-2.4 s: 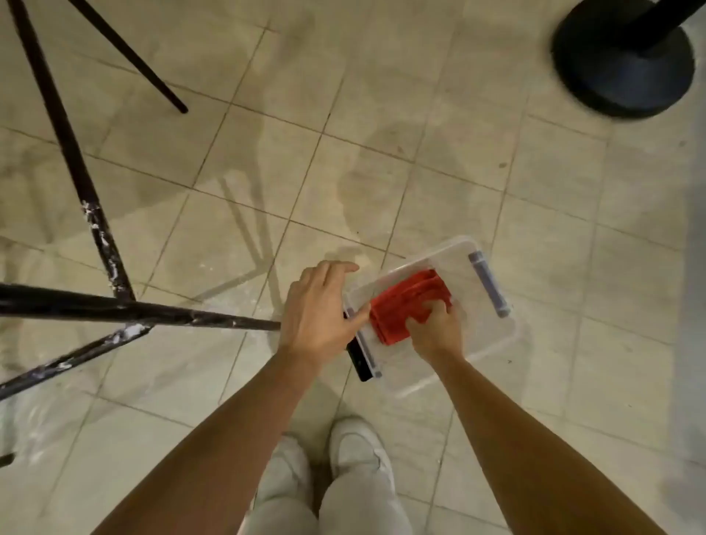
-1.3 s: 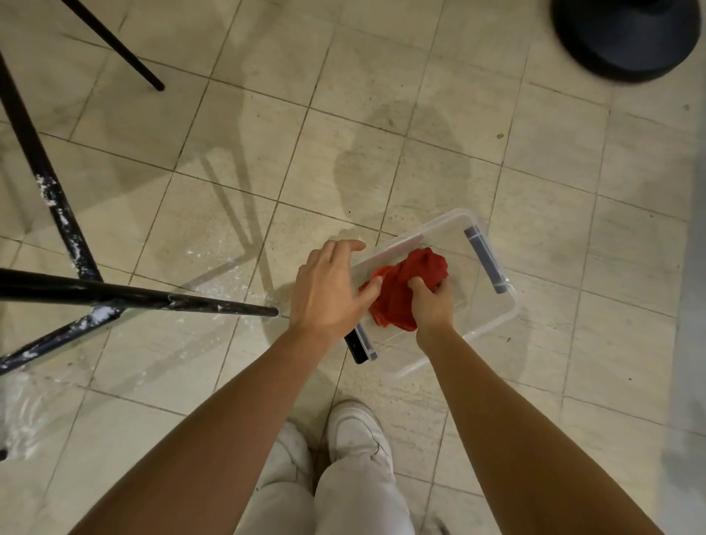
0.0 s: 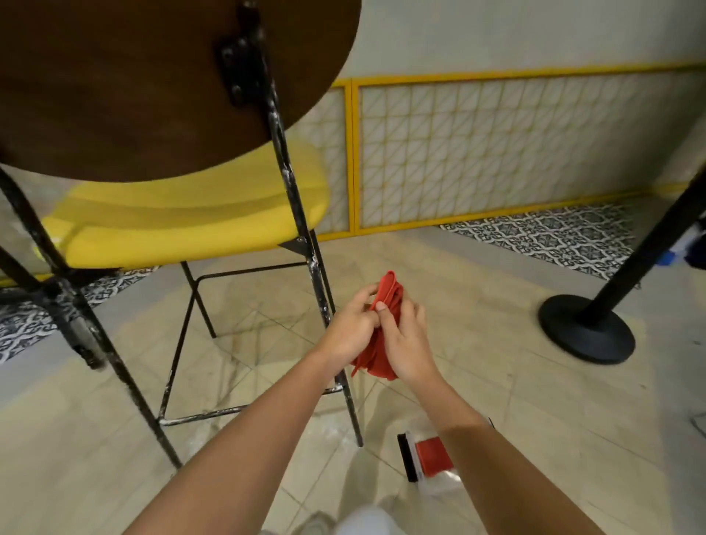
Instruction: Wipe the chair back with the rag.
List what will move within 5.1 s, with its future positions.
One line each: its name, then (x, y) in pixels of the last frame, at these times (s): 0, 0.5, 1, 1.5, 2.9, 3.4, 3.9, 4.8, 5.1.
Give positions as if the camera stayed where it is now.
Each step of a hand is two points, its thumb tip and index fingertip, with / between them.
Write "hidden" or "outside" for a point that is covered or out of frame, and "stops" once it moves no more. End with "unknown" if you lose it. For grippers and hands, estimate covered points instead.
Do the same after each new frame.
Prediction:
red rag: (382, 328) (331, 223) (304, 100) (283, 116) (259, 72) (260, 71) (286, 118) (275, 155) (299, 132)
left hand: (376, 321)/(392, 290) (311, 209)/(350, 167) (211, 102)/(209, 21) (216, 133)/(195, 30) (197, 128)/(187, 23) (191, 124)/(182, 19) (191, 124)/(181, 19) (203, 133)/(194, 29) (202, 134)/(193, 32)
right hand: (381, 302)/(393, 282) (327, 182)/(331, 173) (298, 56)/(319, 47) (269, 92)/(276, 73) (252, 79)/(245, 52) (257, 79)/(246, 49) (275, 101)/(278, 71) (262, 110)/(281, 114) (290, 135)/(290, 113)

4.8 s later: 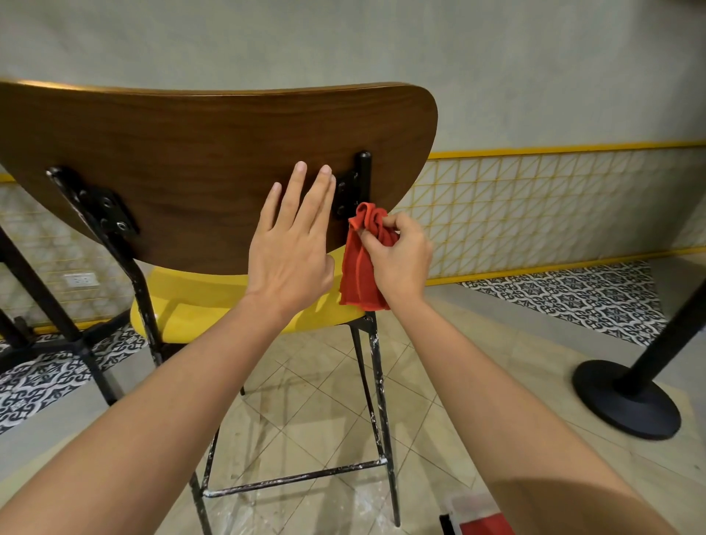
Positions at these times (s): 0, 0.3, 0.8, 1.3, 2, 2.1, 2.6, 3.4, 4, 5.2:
red rag: (364, 256) (383, 236) (378, 252) (377, 272) (380, 285) (385, 293) (408, 286) (384, 289) (373, 260) (382, 294)
left hand: (316, 245)/(325, 173) (315, 245)/(324, 175) (316, 245)/(322, 175) (323, 258)/(324, 186) (320, 284)/(323, 218) (320, 283)/(322, 217) (425, 298)/(409, 275) (333, 274)/(329, 235) (321, 299)/(322, 240) (321, 303)/(323, 240)
right hand: (361, 224)/(375, 225) (379, 240)/(380, 223) (381, 259)/(376, 245) (378, 269)/(370, 258) (376, 254)/(373, 243) (375, 262)/(373, 256) (406, 267)/(398, 268) (369, 285)/(375, 273) (378, 273)/(371, 252) (372, 280)/(369, 275)

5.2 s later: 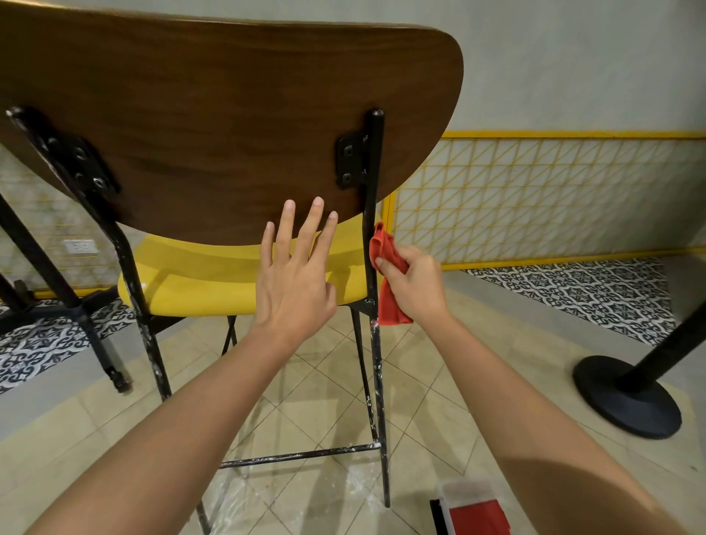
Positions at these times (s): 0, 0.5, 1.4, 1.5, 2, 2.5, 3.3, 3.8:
red rag: (387, 276) (396, 291) (394, 293) (396, 304) (379, 285) (371, 289) (379, 319) (375, 314)
left hand: (321, 282)/(326, 212) (322, 283)/(329, 213) (332, 321)/(345, 260) (334, 324)/(344, 263) (345, 333)/(334, 272) (338, 331)/(333, 269) stops
right hand: (377, 259)/(374, 254) (385, 279)/(381, 280) (395, 288)/(388, 271) (392, 300)/(384, 285) (392, 304)/(372, 281) (387, 301)/(370, 276) (396, 329)/(380, 308) (386, 328)/(381, 319)

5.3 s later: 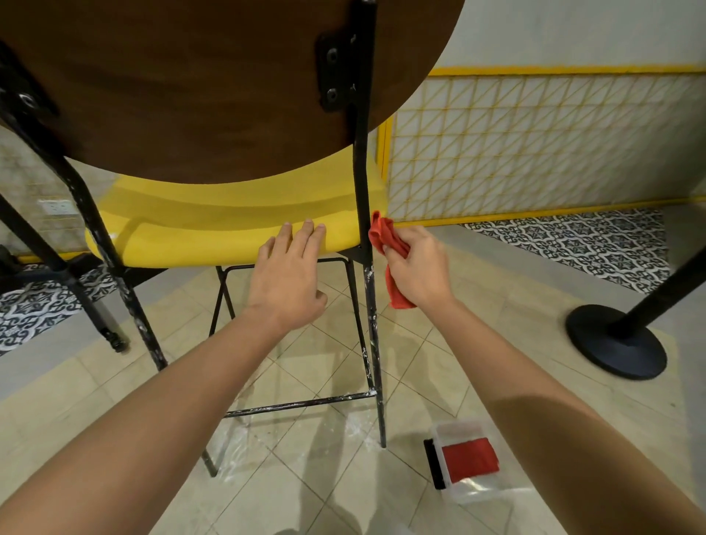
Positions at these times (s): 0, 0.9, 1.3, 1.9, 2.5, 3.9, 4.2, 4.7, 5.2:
red rag: (388, 254) (385, 278) (380, 286) (368, 267) (367, 267) (383, 304) (382, 291) (366, 286) (366, 305)
left hand: (324, 286)/(318, 216) (327, 290)/(318, 219) (327, 291)/(317, 218) (322, 283)/(317, 224) (322, 314)/(331, 265) (334, 315)/(330, 275) (338, 319)/(335, 279) (335, 321)/(331, 282) (332, 320)/(327, 283)
right hand: (385, 244)/(380, 234) (388, 277)/(382, 259) (383, 286)/(377, 269) (377, 284)/(366, 262) (371, 280)/(365, 259) (378, 296)/(373, 292) (377, 282)/(377, 272) (369, 302)/(364, 279) (376, 315)/(368, 297)

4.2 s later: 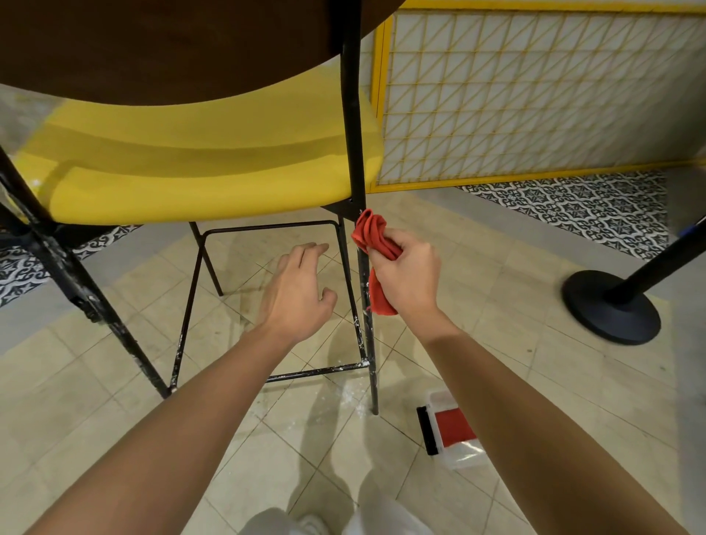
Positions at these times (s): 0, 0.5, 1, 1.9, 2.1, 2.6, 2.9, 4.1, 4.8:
red rag: (376, 254) (358, 248) (358, 270) (386, 250) (392, 268) (381, 261) (380, 287) (367, 258) (361, 261)
left hand: (325, 286)/(322, 240) (322, 288)/(317, 244) (318, 287)/(312, 245) (305, 287)/(314, 248) (309, 288)/(315, 249) (307, 285)/(311, 244) (315, 294)/(319, 255) (328, 306)/(324, 280) (317, 299)/(316, 271)
right hand: (371, 243)/(371, 232) (361, 266)/(356, 240) (369, 281)/(360, 261) (373, 235)/(364, 232) (373, 251)/(365, 251) (374, 242)/(366, 232) (373, 267)/(364, 264) (367, 257)/(367, 240) (366, 273)/(358, 256)

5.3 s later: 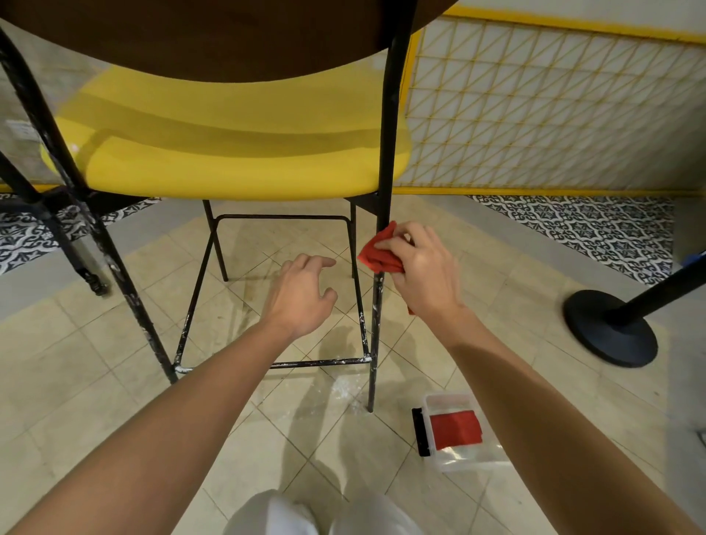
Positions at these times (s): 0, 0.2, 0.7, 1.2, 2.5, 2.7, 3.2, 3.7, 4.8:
red rag: (383, 253) (382, 211) (391, 152) (392, 128) outside (379, 141) (391, 32) (380, 208) (382, 275)
left hand: (329, 285)/(331, 257) (333, 276)/(334, 247) (340, 264)/(341, 233) (337, 239)/(336, 203) (341, 212)/(344, 171) (345, 224)/(348, 187) (344, 221)/(345, 183) (345, 243)/(348, 207) (345, 286)/(347, 256)
right hand: (386, 266)/(379, 245) (384, 212)/(382, 197) (398, 150)/(393, 128) (399, 129)/(394, 104) (411, 3)/outside (380, 161)/(380, 122) (407, 46)/outside (384, 215)/(379, 191) (387, 282)/(380, 265)

